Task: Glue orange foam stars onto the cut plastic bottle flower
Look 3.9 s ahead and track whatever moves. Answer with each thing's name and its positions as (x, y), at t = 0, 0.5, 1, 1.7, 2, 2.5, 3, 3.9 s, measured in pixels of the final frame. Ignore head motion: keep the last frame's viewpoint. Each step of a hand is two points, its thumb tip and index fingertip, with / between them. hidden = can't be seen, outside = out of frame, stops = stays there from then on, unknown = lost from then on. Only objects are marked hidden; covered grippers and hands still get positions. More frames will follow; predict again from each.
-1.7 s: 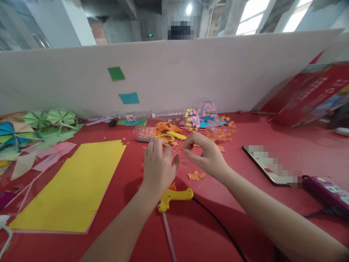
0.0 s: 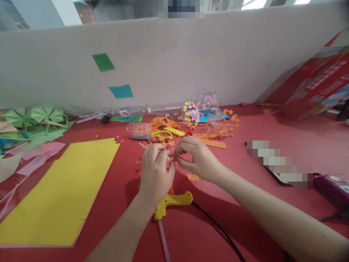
left hand: (169, 159)/(172, 156) (169, 159)/(173, 156) (169, 158)/(172, 155) (159, 154)/(162, 147) (139, 144)/(141, 144) (140, 162)/(141, 160) (150, 157)/(149, 154) (139, 156)/(141, 159)
right hand: (179, 156)/(178, 160) (178, 155)/(180, 159) (177, 155)/(179, 157) (190, 142)/(189, 146) (194, 150)/(192, 154) (190, 171)/(183, 168) (186, 171)/(181, 173) (192, 159)/(188, 159)

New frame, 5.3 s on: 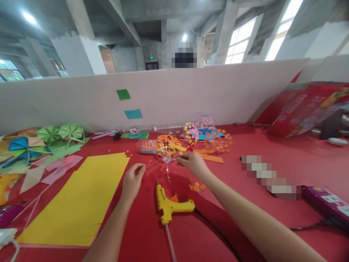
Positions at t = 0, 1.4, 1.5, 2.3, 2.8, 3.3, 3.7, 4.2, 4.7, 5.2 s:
clear cut plastic bottle flower: (166, 157) (154, 161) (154, 160) (160, 164) stops
left hand: (146, 167)/(146, 167) (157, 166)/(155, 160) (156, 165)/(154, 159) (161, 170)/(160, 159) (159, 169)/(158, 159) (159, 169)/(157, 159) (158, 169)/(157, 160) (158, 168)/(157, 165) (159, 169)/(156, 161) (161, 169)/(155, 165)
right hand: (178, 158)/(175, 161) (179, 152)/(174, 159) (182, 150)/(177, 155) (175, 160)/(174, 160) (173, 164)/(168, 161) (175, 162)/(171, 166) (174, 163)/(171, 166) (177, 162)/(177, 165) (183, 158)/(176, 155) (172, 168)/(168, 165)

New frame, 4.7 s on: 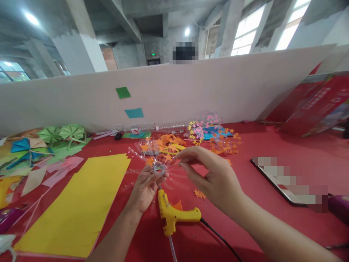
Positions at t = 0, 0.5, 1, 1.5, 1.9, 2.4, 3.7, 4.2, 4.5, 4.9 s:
right hand: (187, 164)/(180, 161) (175, 175)/(171, 172) (173, 175)/(166, 172) (173, 176)/(166, 178) (175, 180)/(169, 187) (175, 180)/(167, 181) (191, 162)/(184, 167) (166, 184)/(159, 185) (171, 179)/(165, 184) (172, 179)/(166, 182)

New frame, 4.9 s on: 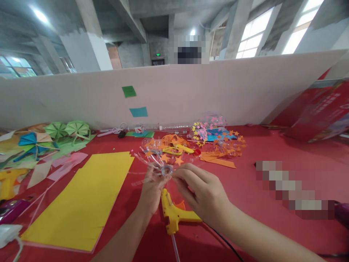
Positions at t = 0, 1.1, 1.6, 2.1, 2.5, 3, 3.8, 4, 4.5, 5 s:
clear cut plastic bottle flower: (166, 167) (166, 168) (164, 168) (161, 165) (159, 165) (163, 166) (162, 166) (163, 167) stops
left hand: (171, 175)/(161, 169) (171, 175)/(164, 168) (170, 174)/(162, 167) (167, 171)/(158, 165) (164, 169)/(155, 163) (167, 172)/(157, 166) (168, 172)/(159, 167) stops
right hand: (178, 178)/(172, 181) (178, 182)/(171, 188) (176, 180)/(168, 170) (195, 176)/(182, 176) (187, 164)/(185, 170) (184, 156)/(185, 147) (173, 178)/(170, 172) (176, 174)/(175, 171) (176, 177)/(171, 170) (177, 180)/(173, 187)

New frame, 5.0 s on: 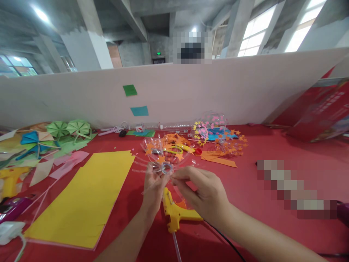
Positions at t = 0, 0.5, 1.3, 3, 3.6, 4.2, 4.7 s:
clear cut plastic bottle flower: (166, 167) (165, 166) (165, 167) (158, 168) (160, 169) (158, 162) (164, 166)
right hand: (178, 179)/(174, 185) (181, 178)/(173, 171) (175, 178)/(174, 184) (176, 181)/(177, 186) (177, 184)/(172, 183) (177, 164)/(183, 169) (174, 162)/(175, 164)

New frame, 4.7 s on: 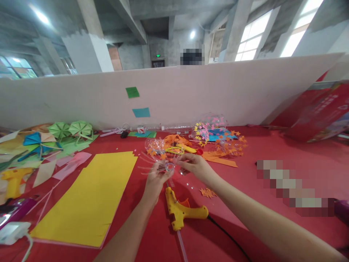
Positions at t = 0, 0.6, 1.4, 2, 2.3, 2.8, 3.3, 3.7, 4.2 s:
clear cut plastic bottle flower: (168, 166) (174, 170) stops
yellow hot glue gun: (182, 211) (182, 211) (182, 211) (182, 211) (182, 211) (182, 211) (176, 208) (178, 217) (195, 189)
orange foam star: hidden hidden hidden hidden hidden (189, 191) (152, 170) (144, 175) hidden
left hand: (173, 170)/(168, 163) (165, 179)/(163, 163) (157, 161)/(152, 157) (153, 161)/(149, 155) (186, 192)/(188, 192) (185, 190)/(186, 196) (148, 171)/(147, 176) (141, 177)/(140, 178) (180, 205)/(176, 209)
right hand: (177, 162)/(178, 164) (183, 169)/(182, 171) (210, 188)/(208, 190) (209, 189)/(208, 195) (201, 192)/(196, 196) (195, 191)/(190, 192) (192, 217)/(183, 214) (193, 223)/(184, 216) (186, 203)/(183, 201)

